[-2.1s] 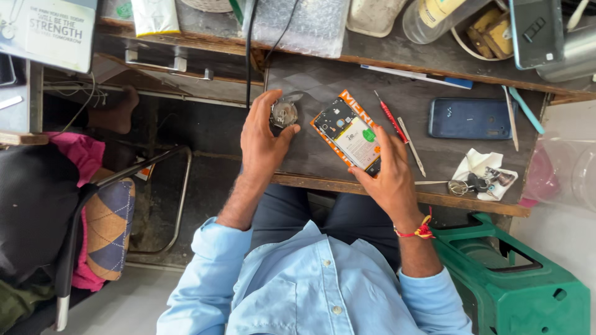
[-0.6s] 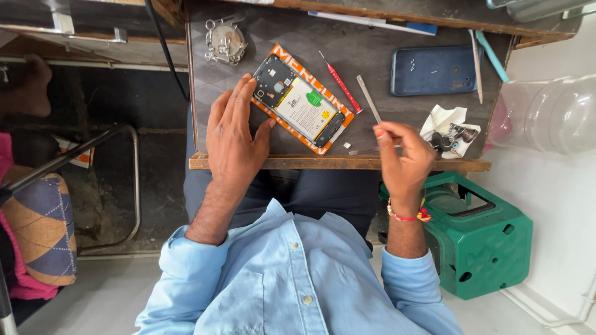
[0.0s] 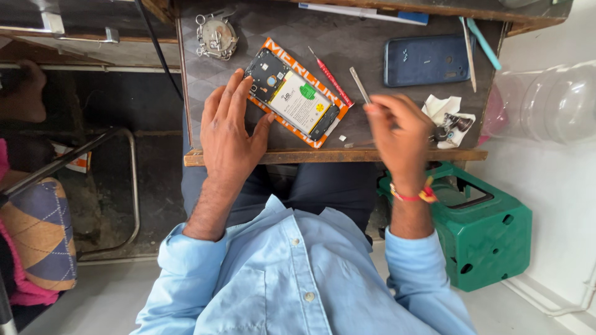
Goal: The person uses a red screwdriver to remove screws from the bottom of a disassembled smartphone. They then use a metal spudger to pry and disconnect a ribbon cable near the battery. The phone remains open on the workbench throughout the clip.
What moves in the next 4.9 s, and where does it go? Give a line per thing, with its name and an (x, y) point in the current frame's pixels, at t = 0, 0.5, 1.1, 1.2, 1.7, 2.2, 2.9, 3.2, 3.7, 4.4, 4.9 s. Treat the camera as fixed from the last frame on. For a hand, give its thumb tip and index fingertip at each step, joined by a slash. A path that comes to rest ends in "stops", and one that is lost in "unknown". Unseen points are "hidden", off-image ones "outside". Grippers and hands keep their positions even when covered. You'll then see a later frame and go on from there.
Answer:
red precision screwdriver: (332, 79) (387, 93) (370, 103) (370, 101) (361, 100) (358, 98) (324, 102) (322, 103) (319, 102) (339, 92) (375, 99)
left hand: (269, 118)/(246, 79) (295, 131)/(286, 106) (339, 151)/(323, 123) (339, 152)/(323, 124) (339, 151)/(322, 123) (336, 152)/(321, 123) (335, 152)/(321, 123) (334, 155)/(321, 123) (332, 152)/(320, 122) (331, 144)/(320, 117) (335, 147)/(325, 117)
right hand: (372, 107)/(374, 99) (394, 102)/(402, 101) (375, 107)/(381, 98) (373, 107)/(380, 98) (368, 107)/(374, 96) (354, 95)/(354, 92) (344, 104)/(348, 92) (342, 104)/(346, 94) (336, 102)/(346, 93) (352, 91)/(345, 80) (367, 107)/(375, 97)

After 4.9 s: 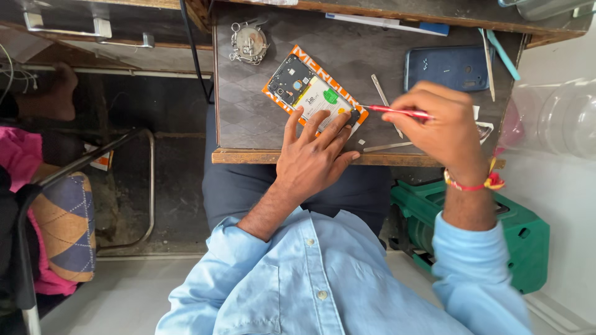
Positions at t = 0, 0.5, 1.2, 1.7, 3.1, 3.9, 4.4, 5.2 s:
red precision screwdriver: (399, 112) (392, 130) (391, 127) (391, 127) (408, 134) (446, 160) (352, 144) (352, 142)
left hand: (356, 156)/(346, 128) (358, 154)/(346, 127) (358, 154)/(346, 128) (358, 154)/(346, 130) (371, 142)/(364, 108) (308, 103)/(299, 97) (319, 133)/(302, 126) (322, 133)/(302, 128)
right hand: (388, 118)/(396, 110) (391, 131)/(394, 124) (389, 129)/(391, 121) (390, 130)/(392, 121) (413, 138)/(415, 129) (448, 162)/(461, 150) (352, 145)/(362, 133) (353, 142)/(360, 132)

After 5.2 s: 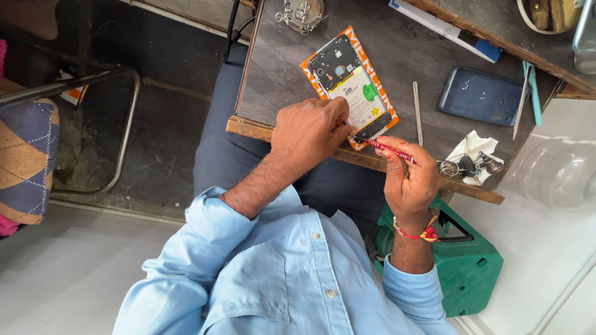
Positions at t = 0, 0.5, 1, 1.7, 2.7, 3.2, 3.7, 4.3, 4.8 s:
red precision screwdriver: (387, 149) (377, 153) (372, 141) (369, 141) (377, 155) (376, 152) (375, 150) (374, 146) (382, 149)
right hand: (389, 149)/(400, 141) (386, 155)/(389, 159) (369, 147)/(388, 139) (381, 149)/(373, 136) (380, 160)/(387, 153) (378, 157)/(385, 150) (382, 158)/(385, 152) (381, 155)/(378, 145) (381, 152)/(386, 144)

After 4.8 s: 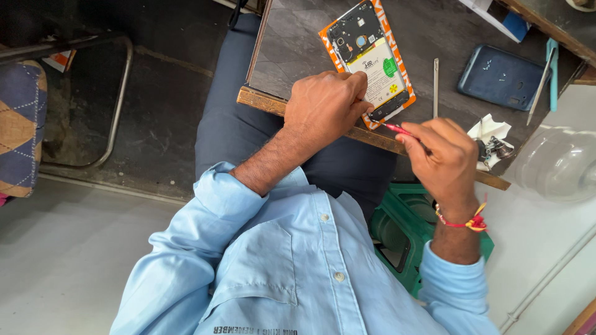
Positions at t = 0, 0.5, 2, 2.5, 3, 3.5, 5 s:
red precision screwdriver: (400, 130) (395, 132) (391, 130) (395, 130) (394, 128) (432, 144) (410, 130)
right hand: (399, 134)/(405, 125) (394, 136)/(403, 127) (392, 137)/(397, 128) (396, 136)/(403, 130) (395, 134)/(402, 128) (435, 148)/(440, 142) (406, 130)/(428, 126)

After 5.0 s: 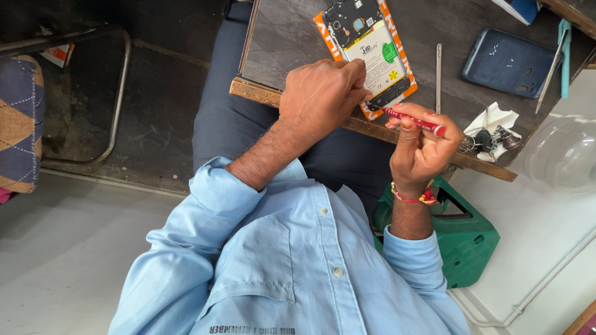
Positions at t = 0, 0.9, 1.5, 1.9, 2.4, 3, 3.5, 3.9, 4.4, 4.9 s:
red precision screwdriver: (412, 120) (406, 117) (408, 120) (414, 114) (393, 103) (415, 118) (416, 133) (490, 172) (441, 140) (401, 127)
left hand: (371, 92)/(350, 85) (370, 92)/(350, 84) (371, 92)/(350, 83) (371, 93)/(352, 85) (369, 92)/(350, 84) (370, 93)/(350, 85) (401, 120)/(403, 106) (532, 44)/(532, 17) (365, 96)/(351, 86) (365, 100)/(349, 91)
right hand: (407, 120)/(431, 115) (400, 118)/(423, 113) (401, 115)/(423, 112) (404, 114)/(407, 114) (406, 106)/(401, 93) (415, 114)/(420, 114) (418, 135)/(423, 130) (488, 170)/(498, 172) (441, 140)/(468, 131) (399, 127)/(418, 121)

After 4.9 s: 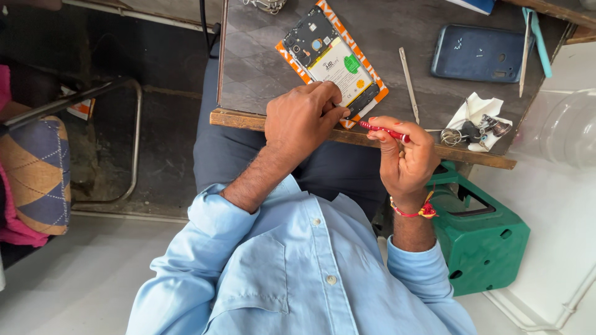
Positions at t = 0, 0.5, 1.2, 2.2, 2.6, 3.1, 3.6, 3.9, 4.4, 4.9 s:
red precision screwdriver: (382, 130) (379, 127) (347, 121) (357, 116) (357, 118) (385, 122) (377, 133) (379, 133) (379, 132) (366, 126)
right hand: (381, 131)/(396, 122) (377, 127)/(392, 119) (364, 124)/(358, 120) (360, 121)/(381, 113) (362, 128)/(369, 118) (388, 125)/(393, 122) (379, 132)/(381, 129) (380, 133)/(383, 131) (383, 132)/(384, 131) (376, 133)/(375, 130)

